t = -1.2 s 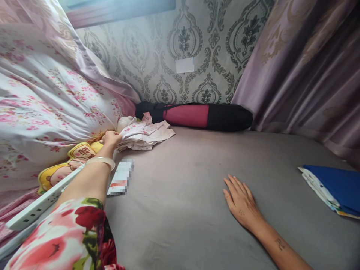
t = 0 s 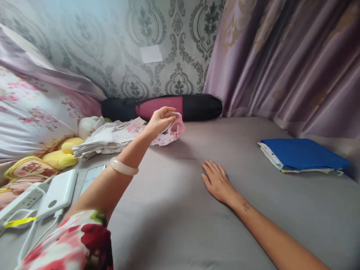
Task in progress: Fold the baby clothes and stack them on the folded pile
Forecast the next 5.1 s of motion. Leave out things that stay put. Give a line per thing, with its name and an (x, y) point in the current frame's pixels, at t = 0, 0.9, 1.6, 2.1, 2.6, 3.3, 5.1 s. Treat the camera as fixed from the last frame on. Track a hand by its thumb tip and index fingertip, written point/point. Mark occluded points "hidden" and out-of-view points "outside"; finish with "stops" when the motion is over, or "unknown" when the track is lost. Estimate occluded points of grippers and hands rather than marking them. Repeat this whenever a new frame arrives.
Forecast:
pink patterned long-sleeve baby shirt: (167, 133) (192, 147) (196, 154) (196, 161) (196, 137) (191, 159) (199, 164)
left hand: (178, 118)/(176, 112) (224, 146)/(233, 137) (192, 133)/(191, 133) (188, 136)/(186, 136) (159, 117)/(163, 114) (164, 142)/(163, 142) unknown
right hand: (204, 175)/(202, 166) (207, 169)/(205, 156) (219, 164)/(218, 161) (219, 162)/(219, 164) (243, 119)/(239, 117) (227, 146)/(229, 151) (258, 107)/(249, 111)

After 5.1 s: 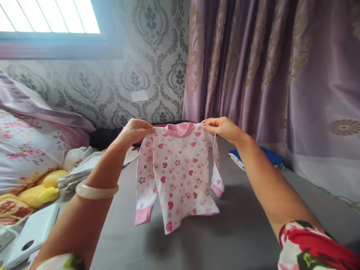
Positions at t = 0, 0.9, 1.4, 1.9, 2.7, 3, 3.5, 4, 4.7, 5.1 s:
pink patterned long-sleeve baby shirt: (181, 173) (180, 161) (182, 161) (179, 155) (176, 185) (179, 192) (179, 199) (179, 199) (177, 189) (177, 189)
right hand: (203, 128)/(203, 130) (209, 133)/(207, 136) (207, 127)/(206, 129) (203, 119)/(202, 121) (223, 119)/(218, 113) (208, 130)/(207, 127) (195, 156)/(194, 155) (192, 158)/(192, 159) (189, 154)/(189, 155) (183, 156)/(183, 155)

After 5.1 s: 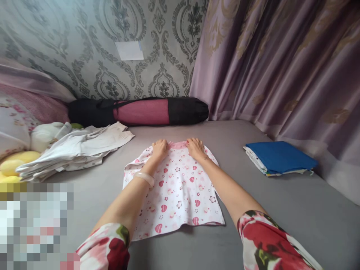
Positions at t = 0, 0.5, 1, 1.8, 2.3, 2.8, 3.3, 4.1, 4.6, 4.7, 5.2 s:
pink patterned long-sleeve baby shirt: (177, 186) (179, 186) (179, 186) (180, 182) (179, 183) (179, 183) (179, 183) (178, 183) (178, 183) (178, 183) (178, 177)
left hand: (168, 144)/(167, 145) (169, 147)/(171, 144) (200, 157)/(201, 156) (204, 159)/(203, 150) (205, 159)/(204, 150) (206, 159)/(204, 151) (208, 161)/(203, 150) (202, 157)/(199, 149) (204, 157)/(198, 148) (204, 157)/(198, 148) (206, 171)/(202, 167)
right hand: (186, 144)/(186, 143) (192, 143)/(191, 138) (228, 181)/(233, 187) (234, 202)/(241, 202) (249, 176)/(248, 177) (260, 141)/(259, 137) (231, 150)/(245, 142) (201, 152)/(199, 147) (205, 153)/(201, 147) (207, 156)/(202, 149) (211, 162)/(205, 160)

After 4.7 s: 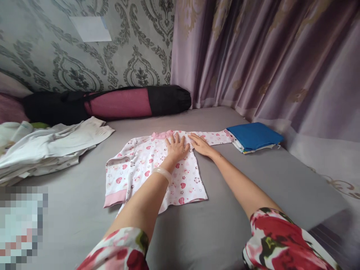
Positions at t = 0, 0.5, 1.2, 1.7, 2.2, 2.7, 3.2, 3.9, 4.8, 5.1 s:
left hand: (189, 143)/(183, 136) (191, 155)/(187, 153) (203, 192)/(199, 194) (201, 192)/(203, 194) (213, 195)/(212, 198) (165, 186)/(164, 173) (162, 191)/(154, 176) (166, 193)/(156, 177) (150, 185)/(149, 177) (108, 172)/(105, 172)
right hand: (192, 142)/(187, 136) (196, 147)/(190, 146) (199, 147)/(193, 143) (194, 149)/(189, 147) (193, 152)/(190, 148) (171, 182)/(165, 169) (176, 172)/(179, 158) (165, 140)/(170, 132) (140, 147)/(143, 139) (140, 147)/(142, 141)

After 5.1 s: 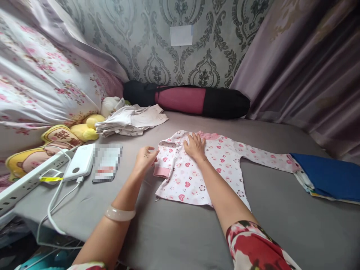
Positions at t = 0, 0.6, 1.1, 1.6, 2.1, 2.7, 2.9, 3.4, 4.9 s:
left hand: (161, 151)/(157, 150) (166, 153)/(163, 154) (154, 129)/(149, 128) (151, 121)/(148, 115) (146, 122)/(143, 114) (176, 138)/(179, 132) (187, 149)/(190, 143) (187, 150)/(188, 144) (215, 196)/(222, 174)
right hand: (186, 140)/(188, 135) (186, 140)/(188, 135) (186, 141)/(185, 135) (181, 140)/(181, 135) (175, 139)/(179, 133) (182, 140)/(179, 135) (190, 150)/(188, 142) (214, 158)/(217, 150) (270, 168)/(261, 166)

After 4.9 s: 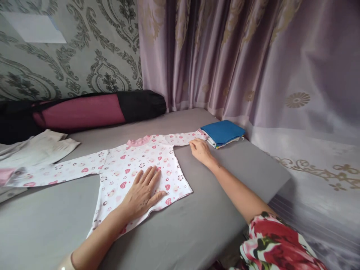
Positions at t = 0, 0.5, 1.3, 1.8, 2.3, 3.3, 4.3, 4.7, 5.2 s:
pink patterned long-sleeve baby shirt: (142, 173) (142, 173) (141, 174) (144, 176) (145, 175) (146, 177) (146, 176) (141, 181) (146, 179)
left hand: (163, 194)/(162, 170) (163, 193)/(162, 170) (164, 193)/(161, 171) (163, 152)/(165, 148) (171, 144)/(169, 140) (173, 145)/(166, 135) (160, 139)/(157, 135) (118, 150)/(121, 150) (122, 145)/(124, 157)
right hand: (191, 144)/(188, 145) (202, 140)/(201, 138) (192, 122)/(191, 117) (195, 113)/(196, 110) (194, 107)/(195, 104) (184, 106)/(185, 105) (167, 113)/(168, 112) (146, 132)/(146, 131) (136, 150)/(131, 149)

